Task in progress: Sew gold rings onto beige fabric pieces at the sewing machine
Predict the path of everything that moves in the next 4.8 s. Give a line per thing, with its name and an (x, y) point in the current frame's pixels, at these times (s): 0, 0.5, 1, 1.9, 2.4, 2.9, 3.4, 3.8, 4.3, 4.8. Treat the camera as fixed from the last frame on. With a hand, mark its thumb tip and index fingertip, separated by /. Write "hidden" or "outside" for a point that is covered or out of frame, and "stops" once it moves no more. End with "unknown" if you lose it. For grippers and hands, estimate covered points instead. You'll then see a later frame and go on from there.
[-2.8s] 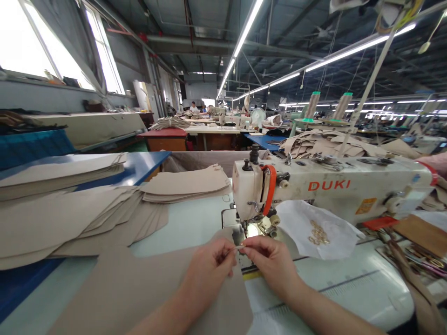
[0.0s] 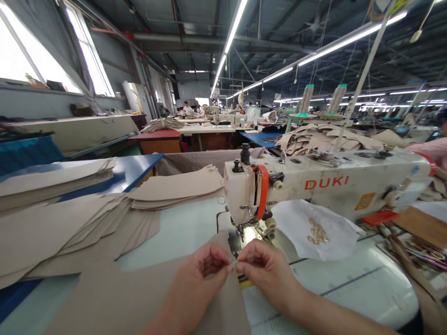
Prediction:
beige fabric panel: (150, 300) (150, 300) (150, 300) (150, 300) (151, 332) (155, 323) (158, 317) (158, 318) (158, 318) (152, 324)
gold ring with fabric loop: (234, 265) (235, 263) (235, 268) (231, 256) hidden hidden hidden hidden hidden hidden
left hand: (232, 267)/(227, 266) (232, 265)/(229, 264) (222, 265)/(228, 251) (231, 266)/(234, 274) (230, 266)/(235, 273) (229, 265)/(234, 272) (233, 262)/(236, 270) (232, 262)/(236, 269) (233, 262)/(237, 268) (232, 266)/(238, 270)
right hand: (237, 268)/(241, 266) (241, 267)/(238, 275) (249, 271)/(247, 275) (237, 264)/(237, 271) (249, 276)/(244, 280) (240, 305)/(242, 302) (240, 307)/(241, 308) (241, 306)/(239, 307) (241, 304)/(238, 303) (239, 289)/(236, 282)

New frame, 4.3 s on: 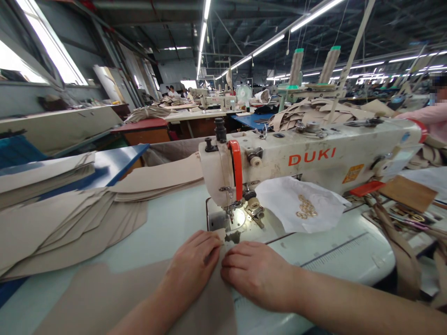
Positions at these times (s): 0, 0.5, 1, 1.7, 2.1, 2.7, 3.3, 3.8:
beige fabric panel: (147, 302) (132, 315) (130, 320) (171, 255) (177, 248) (171, 268) (168, 275) (175, 263)
left hand: (219, 245)/(223, 250) (217, 248)/(225, 251) (215, 251)/(225, 251) (229, 223)/(234, 224) (229, 219)/(234, 222) (228, 223)/(233, 223) (226, 231)/(232, 224) (226, 229)/(232, 223)
right hand: (227, 281)/(225, 280) (226, 268)/(223, 262) (225, 267)/(226, 264) (236, 234)/(235, 234) (236, 233)/(235, 231) (236, 244)/(235, 242) (238, 248)/(238, 246) (237, 241)/(240, 243)

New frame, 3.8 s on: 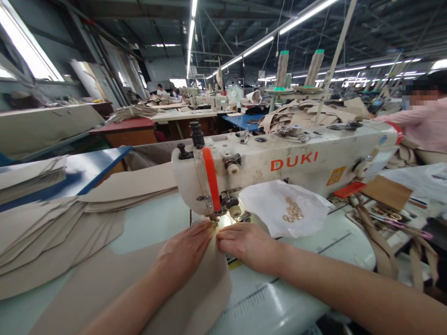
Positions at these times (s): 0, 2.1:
beige fabric panel: (143, 288) (127, 164)
left hand: (209, 240)/(216, 232) (139, 181)/(149, 171)
right hand: (221, 253)/(224, 254) (214, 272)/(201, 278)

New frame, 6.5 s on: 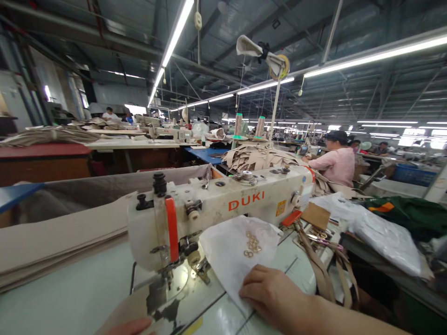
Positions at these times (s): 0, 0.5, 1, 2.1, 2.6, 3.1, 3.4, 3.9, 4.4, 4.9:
right hand: (247, 298)/(242, 307) (247, 255)/(245, 258) (243, 252)/(237, 257) outside (162, 331)/outside outside outside outside outside outside

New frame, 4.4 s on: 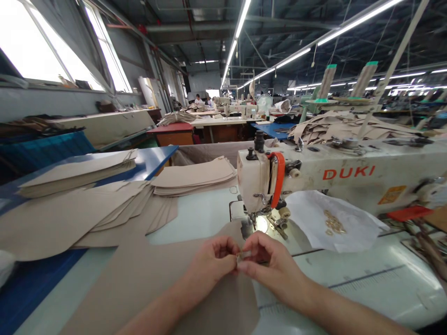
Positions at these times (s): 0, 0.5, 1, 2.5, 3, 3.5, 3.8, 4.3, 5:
beige fabric panel: (161, 284) (161, 284) (161, 284) (161, 284) (161, 284) (172, 285) (173, 284) (171, 285) (169, 287)
gold ring with fabric loop: (239, 256) (238, 256) (244, 252) (243, 249) (249, 240) hidden hidden hidden hidden
left hand: (241, 263)/(237, 261) (240, 260)/(235, 260) (245, 255)/(239, 245) (241, 265)/(243, 240) (249, 250)/(252, 257) (247, 249)/(251, 256) stops
right hand: (238, 266)/(245, 257) (247, 258)/(250, 262) (246, 253)/(251, 255) (251, 253)/(255, 255) (250, 248)/(257, 252) (274, 277)/(270, 278) (259, 287)/(261, 281) (256, 280)/(259, 285) (256, 280)/(259, 284)

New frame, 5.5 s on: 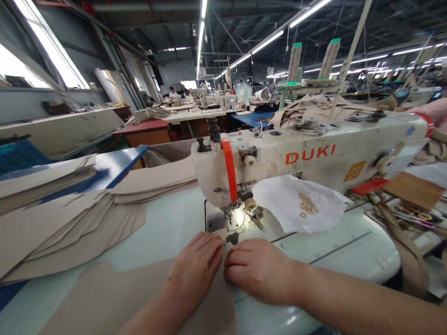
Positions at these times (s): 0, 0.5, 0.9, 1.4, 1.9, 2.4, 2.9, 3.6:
beige fabric panel: (147, 300) (143, 308) (138, 314) (157, 287) (165, 271) (162, 279) (159, 281) (161, 270)
left hand: (222, 246)/(226, 251) (221, 247)/(226, 252) (219, 249)/(226, 251) (225, 231)/(231, 235) (225, 221)/(230, 221) (225, 221)/(231, 222) (223, 232)/(231, 224) (223, 227)/(230, 220)
right hand: (228, 282)/(233, 283) (228, 275)/(227, 272) (227, 268)/(228, 267) (234, 251)/(237, 248) (234, 238)/(235, 236) (235, 238)/(234, 237) (235, 247)/(233, 247) (235, 242)/(235, 242)

